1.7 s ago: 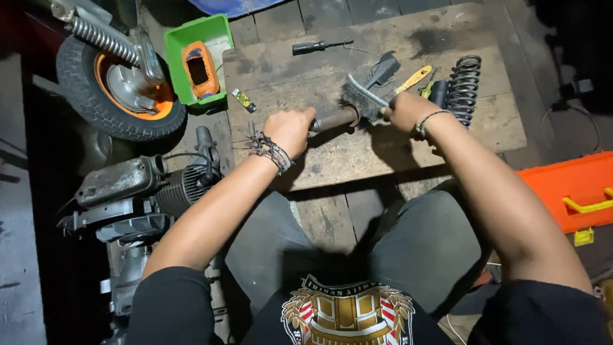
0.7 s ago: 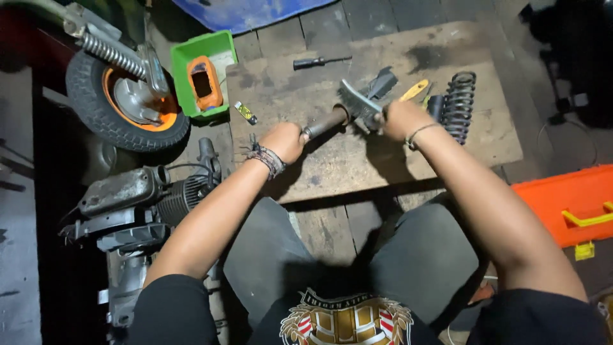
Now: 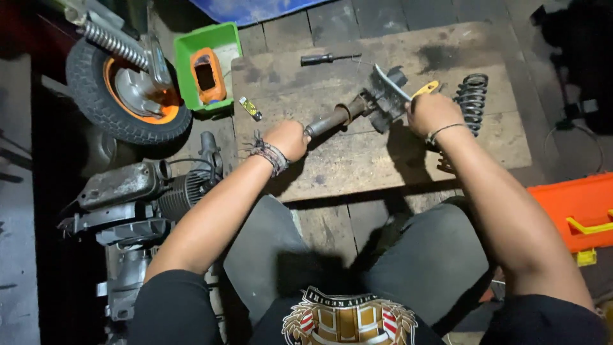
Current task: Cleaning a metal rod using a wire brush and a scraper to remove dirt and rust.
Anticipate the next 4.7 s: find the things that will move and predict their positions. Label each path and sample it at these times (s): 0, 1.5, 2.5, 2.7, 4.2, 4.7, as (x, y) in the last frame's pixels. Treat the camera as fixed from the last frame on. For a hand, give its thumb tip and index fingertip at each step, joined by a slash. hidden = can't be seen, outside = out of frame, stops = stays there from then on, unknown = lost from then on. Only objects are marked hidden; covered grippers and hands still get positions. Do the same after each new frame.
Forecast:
rusty metal shock absorber rod: (321, 126) (320, 128) (310, 128) stops
wire brush with red handle: (397, 92) (372, 90) (360, 96) (358, 96) stops
right hand: (408, 113)/(416, 117) (386, 108)/(394, 115) (371, 107)/(379, 111) (368, 109)/(376, 115) (368, 113)/(374, 117) (369, 115)/(376, 119)

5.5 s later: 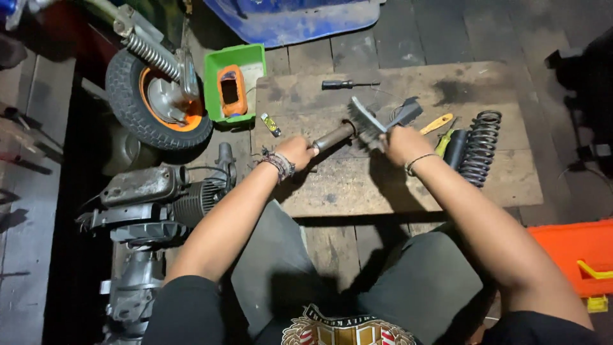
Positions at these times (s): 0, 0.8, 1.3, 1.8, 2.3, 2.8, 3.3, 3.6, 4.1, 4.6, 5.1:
rusty metal shock absorber rod: (324, 143) (322, 139) (324, 137) (324, 138) (328, 139) (333, 140) (340, 140) (339, 142) (351, 144) (369, 133) (408, 111)
wire brush with red handle: (373, 122) (375, 120) (382, 112) (387, 105) (386, 111) (387, 104) (404, 93) (384, 111) (457, 76) (470, 80) (469, 83)
left hand: (317, 153)/(309, 153) (316, 149)/(308, 151) (315, 149)/(308, 149) (315, 150)/(308, 148) (317, 152)/(308, 154) (325, 156)/(313, 156) (323, 157)/(317, 159) (320, 157)/(317, 162) (338, 161)/(327, 162) (355, 151)/(350, 164) (395, 139)/(392, 156)
right hand: (381, 141)/(388, 144) (386, 137)/(392, 141) (396, 130)/(402, 135) (396, 125)/(401, 134) (406, 125)/(412, 134) (407, 123)/(412, 130) (421, 113)/(426, 120) (395, 131)/(400, 133) (459, 105)/(457, 102) (451, 90)/(452, 108) (416, 92)/(441, 94)

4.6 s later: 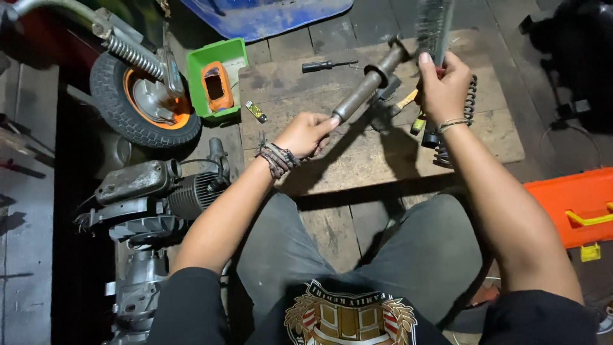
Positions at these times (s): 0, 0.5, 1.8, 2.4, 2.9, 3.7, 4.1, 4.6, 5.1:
rusty metal shock absorber rod: (349, 103) (383, 77) (315, 76) (301, 79) stops
wire brush with red handle: (439, 40) (438, 42) (433, 42) (409, 44) (411, 39) (400, 44) (392, 48) stops
left hand: (338, 122)/(334, 136) (373, 105)/(373, 122) (332, 84)/(328, 77) (310, 75)/(305, 77) (302, 74)/(297, 81) (304, 76)/(300, 81) (304, 75)/(299, 81) (299, 68)/(297, 76) (307, 69)/(302, 76)
right hand: (423, 53)/(426, 71) (389, 57)/(413, 57) (400, 61)/(418, 60) (378, 80)/(395, 72) (381, 85)/(394, 74) (377, 93)/(388, 80) (374, 98)/(386, 86) (371, 95)/(382, 87) (379, 81)/(387, 84)

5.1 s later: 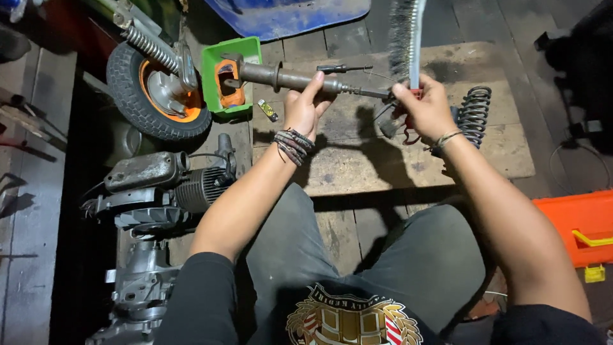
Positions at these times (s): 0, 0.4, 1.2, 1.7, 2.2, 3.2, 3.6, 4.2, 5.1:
rusty metal shock absorber rod: (313, 82) (314, 83) (316, 88) (308, 88) (329, 92) (335, 106) (344, 108) (335, 99) (337, 99)
wire brush with red handle: (412, 56) (417, 57) (404, 59) (384, 70) (411, 56) (375, 70) (368, 74) (365, 81) (407, 65)
left hand: (324, 70)/(318, 77) (325, 72)/(320, 80) (324, 73)/(317, 84) (323, 74)/(317, 80) (339, 104)/(331, 97) (350, 118)/(337, 105) (360, 121)/(346, 115) (356, 106)/(343, 98) (351, 108)/(341, 101)
right hand: (395, 87)/(402, 90) (388, 103)/(404, 90) (381, 115)/(398, 98) (378, 114)/(388, 109) (417, 75)/(416, 84) (390, 89)/(403, 93) (388, 93)/(400, 100) (387, 93)/(399, 104) (423, 84)/(433, 88)

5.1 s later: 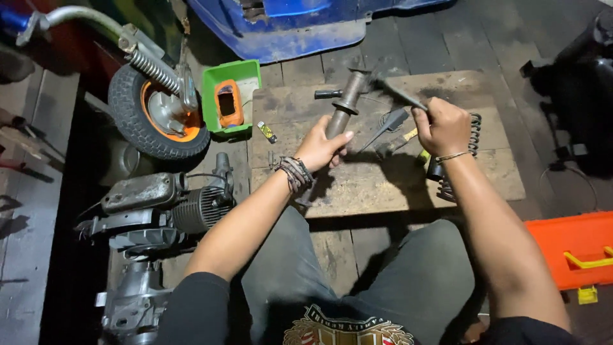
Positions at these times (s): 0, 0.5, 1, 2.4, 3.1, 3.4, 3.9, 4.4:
rusty metal shock absorber rod: (335, 126) (327, 123) (329, 124) (349, 114) (342, 117) stops
wire brush with red handle: (402, 94) (395, 95) (408, 88) (365, 97) (403, 88) (378, 91) (378, 89) (393, 92)
left hand: (350, 134)/(340, 127) (349, 120)/(339, 126) (350, 126)/(339, 130) (365, 123)/(354, 120) (355, 126)/(346, 114) (358, 130)/(346, 116) (357, 133)/(352, 124) (357, 134)/(355, 127)
right hand: (418, 112)/(427, 116) (413, 113)/(422, 116) (424, 105)/(435, 113) (387, 114)/(396, 118) (418, 105)/(424, 94) (399, 112)/(403, 99) (398, 106)/(402, 91) (413, 110)/(412, 97)

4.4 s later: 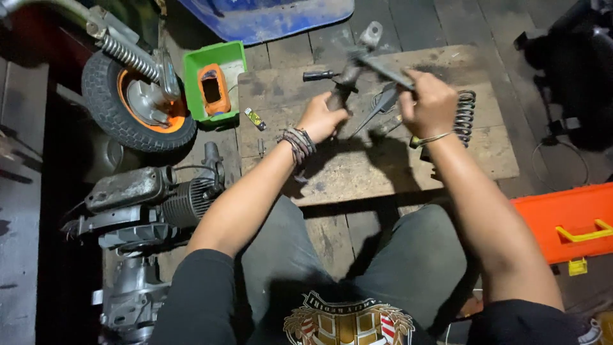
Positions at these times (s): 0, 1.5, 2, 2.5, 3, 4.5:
rusty metal shock absorber rod: (334, 103) (329, 106) (333, 115) (328, 108) (328, 110) (319, 106)
wire brush with red handle: (385, 71) (407, 62) (406, 72) (399, 59) (439, 58) (422, 55)
left hand: (349, 117)/(346, 110) (350, 115)/(342, 113) (353, 126)/(342, 100) (330, 116)/(333, 99) (316, 115)/(330, 99) (319, 114)/(320, 94)
right hand: (405, 90)/(405, 76) (423, 83)/(429, 90) (422, 82)/(427, 82) (407, 84)/(410, 105) (442, 78)/(443, 100) (429, 78)/(434, 100)

